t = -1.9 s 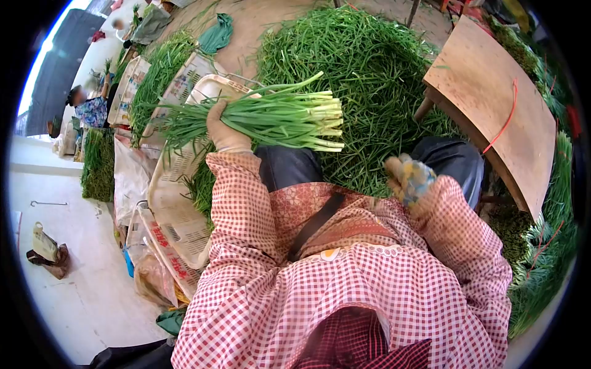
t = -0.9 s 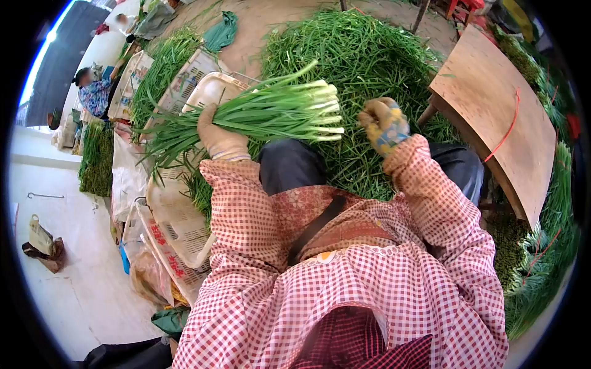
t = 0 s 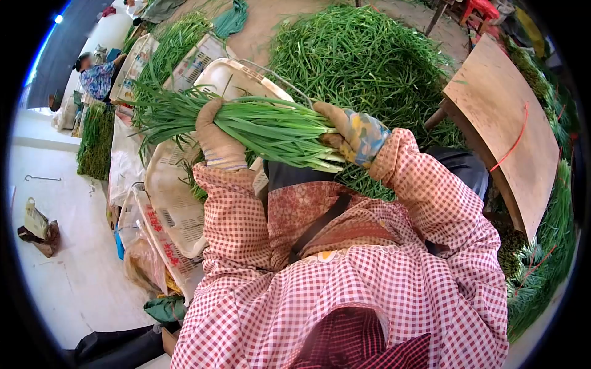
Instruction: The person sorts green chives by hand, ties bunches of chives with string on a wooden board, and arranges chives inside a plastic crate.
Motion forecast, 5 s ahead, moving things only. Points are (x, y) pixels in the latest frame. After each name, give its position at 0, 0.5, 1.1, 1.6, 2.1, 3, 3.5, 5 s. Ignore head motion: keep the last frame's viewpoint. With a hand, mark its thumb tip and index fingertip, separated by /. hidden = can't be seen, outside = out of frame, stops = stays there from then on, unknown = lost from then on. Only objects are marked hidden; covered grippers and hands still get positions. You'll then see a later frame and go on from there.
bunch of green chives: (251, 125) (249, 116) (240, 110) (338, 10) (358, 32) hidden outside (502, 113)
left hand: (215, 102)/(223, 100) (217, 90)/(225, 88) (232, 90)/(237, 85) (300, 31)/(310, 40) (427, 121)/(433, 119) (538, 95)/(536, 70) (465, 96)/(466, 72) (437, 15)/(426, 12)
right hand: (323, 135)/(319, 107) (333, 155)/(332, 69) (311, 158)/(308, 115) (398, 84)/(397, 66) (403, 88)/(408, 83) (531, 73)/(533, 43) (446, 57)/(459, 24) (531, 179)/(533, 157)

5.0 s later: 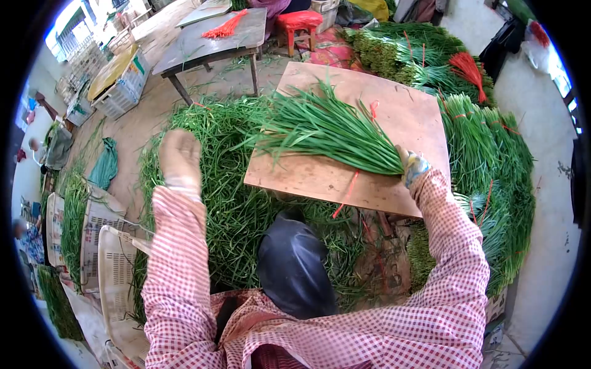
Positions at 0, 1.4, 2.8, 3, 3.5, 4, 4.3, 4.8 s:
bunch of green chives: (337, 134) (314, 119) (124, 237) stops
left hand: (185, 129)/(185, 125) (354, 222)/(358, 201) (171, 275)/(158, 265) (179, 278)/(166, 269) (175, 274)/(164, 267) (178, 278)/(168, 269) stops
right hand: (407, 167)/(398, 144) (375, 164)/(379, 135) (150, 249)/(140, 251) (150, 251)/(140, 251) (149, 248)/(141, 251) stops

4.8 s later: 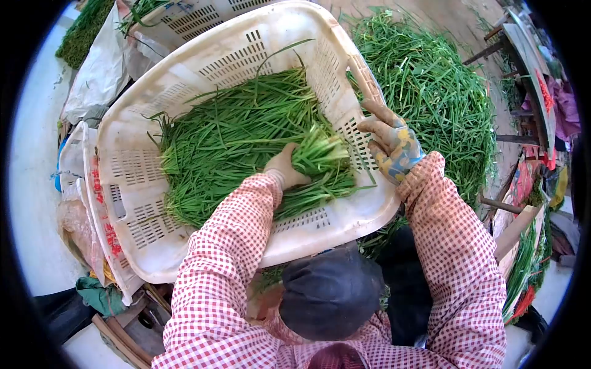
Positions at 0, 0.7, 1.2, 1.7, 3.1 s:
bunch of green chives with pale stems: (311, 157) (259, 151) (254, 152) (260, 152) (289, 148)
left hand: (309, 182)/(294, 147) (259, 167)/(270, 144) (252, 178)/(263, 142) (259, 180)/(266, 143) (284, 148)/(293, 145)
right hand: (379, 144)/(363, 129) (343, 144)/(333, 127) (323, 104)/(310, 109) (306, 102)/(299, 105) (272, 125)/(281, 108)

